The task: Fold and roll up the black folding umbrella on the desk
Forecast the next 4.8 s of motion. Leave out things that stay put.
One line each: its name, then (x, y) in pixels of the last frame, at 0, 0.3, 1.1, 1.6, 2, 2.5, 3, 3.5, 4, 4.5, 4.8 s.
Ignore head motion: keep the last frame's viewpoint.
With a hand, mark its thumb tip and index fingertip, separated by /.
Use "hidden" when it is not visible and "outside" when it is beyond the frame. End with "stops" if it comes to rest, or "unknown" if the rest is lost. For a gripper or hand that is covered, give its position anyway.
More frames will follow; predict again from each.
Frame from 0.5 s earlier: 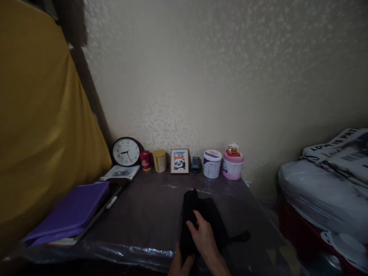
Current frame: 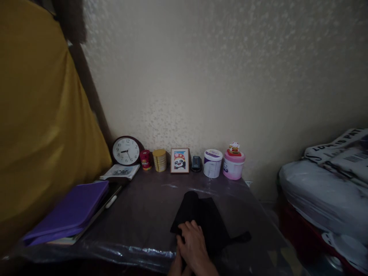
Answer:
left hand: (191, 262)/(186, 245) (176, 237)/(180, 237) (186, 202)/(186, 195) (186, 233)/(186, 221) (193, 256)/(182, 230) (193, 254)/(181, 232) (193, 254)/(181, 232) (194, 256)/(183, 234) (175, 230)/(178, 233) (196, 211)/(202, 211) (194, 201)/(198, 198)
right hand: (182, 236)/(178, 227) (181, 244)/(176, 237) (182, 240)/(180, 244) (188, 238)/(182, 238) (226, 219)/(226, 217) (217, 227)/(218, 223) (207, 227)/(207, 217) (187, 230)/(186, 219) (184, 241)/(180, 238) (184, 241)/(179, 243) (184, 240)/(180, 244)

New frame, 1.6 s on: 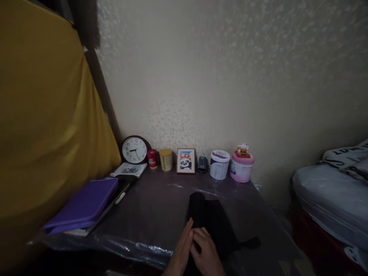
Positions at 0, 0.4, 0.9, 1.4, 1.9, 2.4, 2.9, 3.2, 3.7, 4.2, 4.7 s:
left hand: (191, 235)/(192, 222) (198, 259)/(188, 231) (198, 257)/(187, 233) (198, 256)/(187, 233) (199, 259)/(189, 235) (180, 230)/(184, 234) (202, 212)/(208, 213) (200, 202)/(204, 199) (198, 217)/(202, 213) (197, 252)/(191, 233) (195, 268)/(187, 235)
right hand: (194, 240)/(187, 239) (233, 223)/(234, 221) (224, 231)/(225, 226) (213, 230)/(214, 220) (192, 231)/(191, 220) (189, 242)/(185, 239) (189, 242)/(184, 244) (189, 241)/(185, 245) (188, 245)/(183, 241) (201, 244)/(194, 244) (213, 225)/(204, 223)

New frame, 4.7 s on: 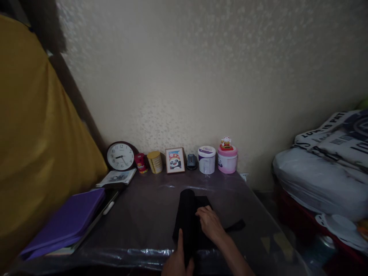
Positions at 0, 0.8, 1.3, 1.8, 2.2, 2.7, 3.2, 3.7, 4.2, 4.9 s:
left hand: (188, 260)/(179, 231) (184, 252)/(174, 232) (183, 253)/(175, 231) (184, 255)/(175, 234) (185, 259)/(173, 239) (188, 261)/(185, 244) (188, 257)/(175, 233) (190, 257)/(176, 231) (186, 250)/(173, 231) (185, 247)/(172, 233)
right hand: (203, 217)/(195, 217) (210, 211)/(209, 210) (198, 213)/(198, 207) (174, 218)/(175, 208) (174, 222)/(175, 213) (171, 235)/(168, 227) (180, 219)/(175, 220) (185, 193)/(183, 190) (210, 202)/(207, 204) (202, 210)/(200, 210)

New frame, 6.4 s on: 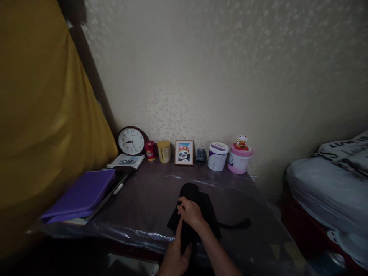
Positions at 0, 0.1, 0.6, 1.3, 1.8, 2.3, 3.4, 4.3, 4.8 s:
left hand: (189, 246)/(180, 219) (188, 244)/(180, 219) (189, 244)/(179, 221) (191, 237)/(177, 222) (189, 237)/(176, 221) (191, 237)/(177, 223) (190, 239)/(176, 223) (187, 238)/(176, 220) (187, 236)/(175, 221)
right hand: (181, 206)/(178, 200) (182, 206)/(179, 202) (185, 202)/(180, 202) (214, 194)/(212, 195) (212, 202)/(209, 200) (202, 212)/(202, 205) (178, 219)/(175, 217) (184, 216)/(178, 212) (197, 186)/(195, 182)

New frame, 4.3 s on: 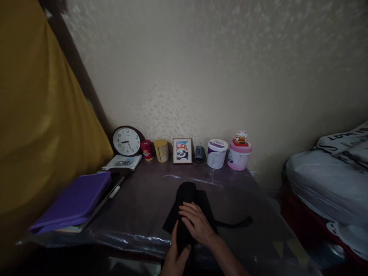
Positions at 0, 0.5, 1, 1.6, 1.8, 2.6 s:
left hand: (188, 241)/(177, 222) (189, 239)/(176, 223) (186, 239)/(172, 225) (186, 239)/(172, 223) (187, 240)/(173, 223) (187, 241)/(172, 228)
right hand: (185, 219)/(178, 214) (197, 186)/(194, 181) (208, 199)/(205, 199) (198, 215)/(199, 207) (190, 211)/(191, 200) (177, 223)/(174, 222)

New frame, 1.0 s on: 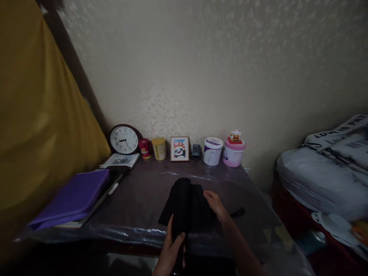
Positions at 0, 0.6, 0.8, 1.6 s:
right hand: (204, 193)/(202, 194) (195, 207)/(196, 201) (187, 204)/(188, 195) (175, 215)/(172, 215)

